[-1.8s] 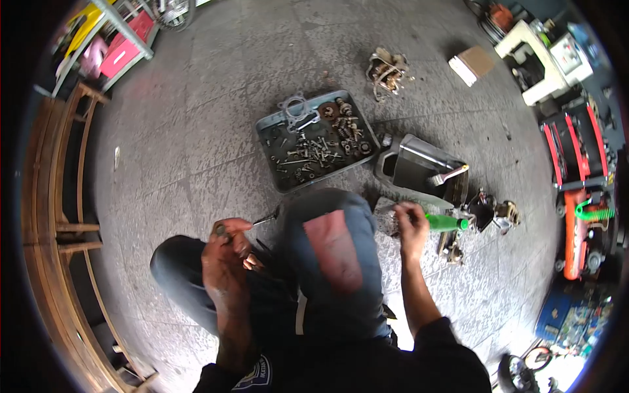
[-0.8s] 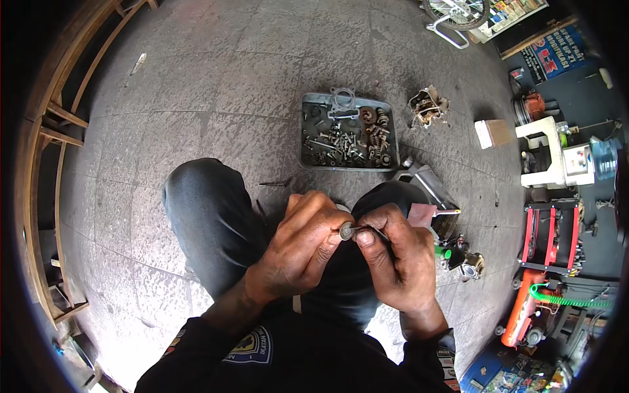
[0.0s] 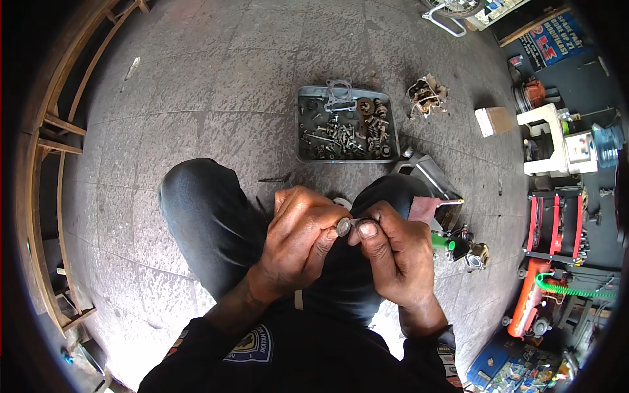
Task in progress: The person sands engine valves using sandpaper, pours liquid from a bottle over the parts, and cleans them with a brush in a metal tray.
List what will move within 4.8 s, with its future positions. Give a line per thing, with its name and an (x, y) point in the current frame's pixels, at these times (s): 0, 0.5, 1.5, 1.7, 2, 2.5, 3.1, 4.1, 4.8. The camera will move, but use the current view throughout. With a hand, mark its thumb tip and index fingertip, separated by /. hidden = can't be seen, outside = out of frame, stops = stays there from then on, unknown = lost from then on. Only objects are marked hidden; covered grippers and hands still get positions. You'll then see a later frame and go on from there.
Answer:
metal engine valve: (344, 227) (343, 226) (348, 239) (348, 241) (343, 222) (336, 224) (340, 229) stops
small scraper blade: (358, 221) (356, 222) (358, 234) (359, 236) (361, 221) (348, 222) (348, 227) stops
left hand: (339, 227)/(342, 216) (342, 227)/(343, 216) (345, 247)/(347, 228) (344, 250)/(346, 230) (345, 230)/(350, 217) (338, 228)/(341, 211) (340, 233)/(344, 218) (341, 232)/(344, 217) (345, 237)/(345, 223)
right hand: (354, 228)/(361, 229) (353, 227)/(360, 229) (357, 234)/(368, 245) (360, 237)/(369, 243) (365, 228)/(369, 230) (349, 226)/(359, 221) (346, 232)/(359, 226) (349, 231)/(361, 226) (353, 231)/(363, 232)

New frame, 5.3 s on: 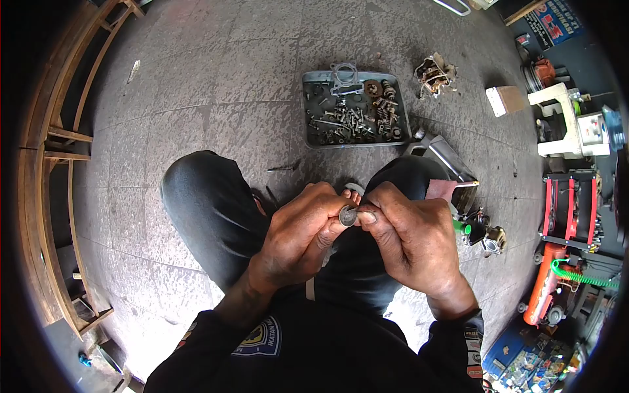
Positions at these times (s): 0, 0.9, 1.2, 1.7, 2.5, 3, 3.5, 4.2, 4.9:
metal engine valve: (348, 215) (353, 221) (351, 220) (353, 227) (357, 240) (355, 234) (354, 233) (350, 219) (354, 222)
small scraper blade: (358, 209) (362, 213) (358, 214) (360, 220) (362, 234) (361, 227) (361, 225) (360, 213) (361, 220)
left hand: (349, 221)/(354, 207) (353, 230)/(357, 222) (351, 231)/(355, 221) (353, 233)/(358, 229) (353, 243)/(360, 248) (352, 237)/(362, 239) (355, 237)/(362, 238) (353, 228)/(352, 211) (358, 228)/(359, 209)
right hand: (363, 213)/(370, 214) (360, 221)/(375, 215) (357, 223)/(373, 220) (362, 228)/(373, 226) (367, 238)/(376, 233) (367, 231)/(373, 225) (368, 230)/(377, 227) (367, 217)/(375, 217) (360, 224)/(369, 222)

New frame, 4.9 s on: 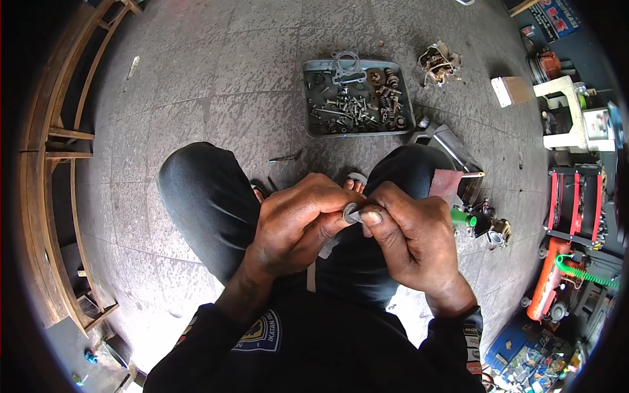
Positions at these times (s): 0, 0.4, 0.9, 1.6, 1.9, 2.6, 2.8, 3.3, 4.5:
metal engine valve: (352, 213) (343, 205) (335, 199) (339, 199) (340, 199) (338, 197) (337, 195) (340, 201) (345, 201)
small scraper blade: (359, 211) (368, 199) (350, 198) (348, 201) (350, 195) (355, 191) (348, 196) (351, 197) (353, 200)
left hand: (356, 220)/(357, 200) (347, 211)/(343, 194) (338, 206)/(346, 190) (343, 208)/(341, 187) (344, 207)/(343, 186) (341, 203)/(343, 188) (339, 200)/(340, 185) (342, 204)/(338, 191) (346, 206)/(336, 195)
right hand: (357, 216)/(368, 214) (366, 203)/(376, 199) (356, 195)/(361, 197) (351, 200)/(361, 199) (348, 203)/(360, 201) (358, 195)/(371, 196) (358, 195)/(364, 202) (354, 202)/(368, 198) (362, 198)/(369, 207)

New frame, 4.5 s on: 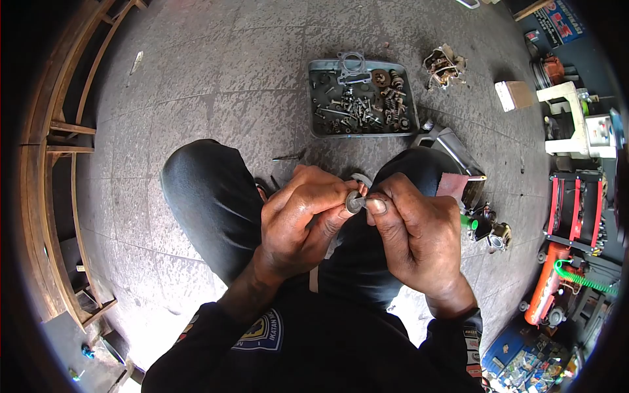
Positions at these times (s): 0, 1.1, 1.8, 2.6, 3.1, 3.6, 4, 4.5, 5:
metal engine valve: (354, 202) (353, 202) (360, 210) (339, 254) (326, 161) (345, 144) (481, 257) (475, 276) (465, 221)
small scraper blade: (362, 201) (361, 199) (367, 207) hidden hidden (384, 223) hidden hidden hidden
left hand: (355, 207)/(346, 197) (359, 208)/(347, 195) (364, 221)/(359, 204) (340, 251)/(344, 232) (329, 169)/(322, 187) (343, 142)/(346, 160) (480, 285)/(470, 264) (459, 273)/(484, 262) (428, 224)/(440, 191)
right hand: (372, 200)/(378, 209) (363, 203)/(377, 205) (366, 213)/(378, 209) (541, 251)/(525, 249) (410, 232)/(404, 236) (383, 225)/(388, 220) (463, 275)/(482, 256) (471, 295)/(479, 278) (451, 216)/(458, 209)

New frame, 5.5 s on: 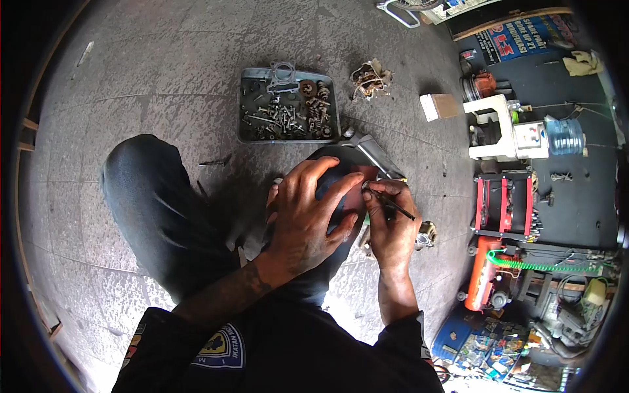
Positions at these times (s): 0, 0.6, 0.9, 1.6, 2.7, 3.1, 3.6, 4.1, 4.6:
metal engine valve: (386, 200) (381, 223) (380, 215) (380, 211) (379, 217) (380, 217) (378, 226) (383, 210) (390, 198)
right hand: (366, 194)/(375, 187) (361, 205)/(370, 202) (361, 199)/(367, 195) (364, 198)/(370, 194) (363, 201)/(367, 199) (361, 200)/(366, 198) (363, 208)/(366, 205) (365, 198)/(369, 195) (369, 199)/(372, 196)

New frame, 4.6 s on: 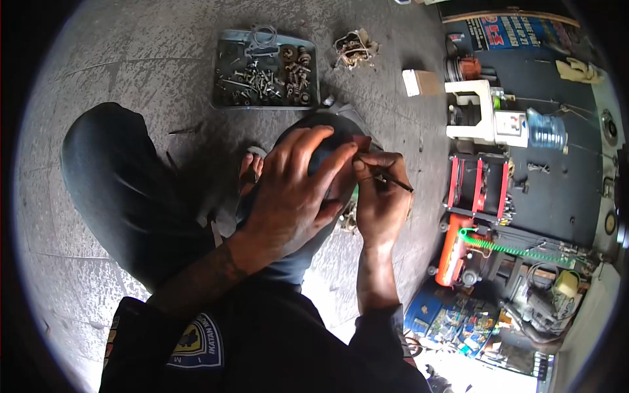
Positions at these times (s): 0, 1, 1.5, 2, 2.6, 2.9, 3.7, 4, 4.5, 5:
metal engine valve: (382, 174) (365, 208) (373, 183) (389, 163) (505, 219) (505, 238) (400, 218) (391, 226) (414, 149) (332, 88)
left hand: (331, 203)/(353, 145) (328, 202)/(349, 142) (332, 203)/(353, 144) (336, 206)/(357, 147) (342, 217)/(356, 157) (346, 215)/(351, 150) (395, 222)/(396, 204) (396, 229)/(394, 221) (441, 118)/(429, 128) (340, 87)/(326, 94)
right hand: (359, 173)/(363, 171) (348, 185)/(352, 183) (355, 170)/(360, 167) (378, 149)/(383, 149) (504, 236)/(502, 223) (503, 252)/(502, 237) (391, 219)/(403, 208) (378, 231)/(387, 217) (406, 222)/(412, 211) (339, 186)/(358, 193)

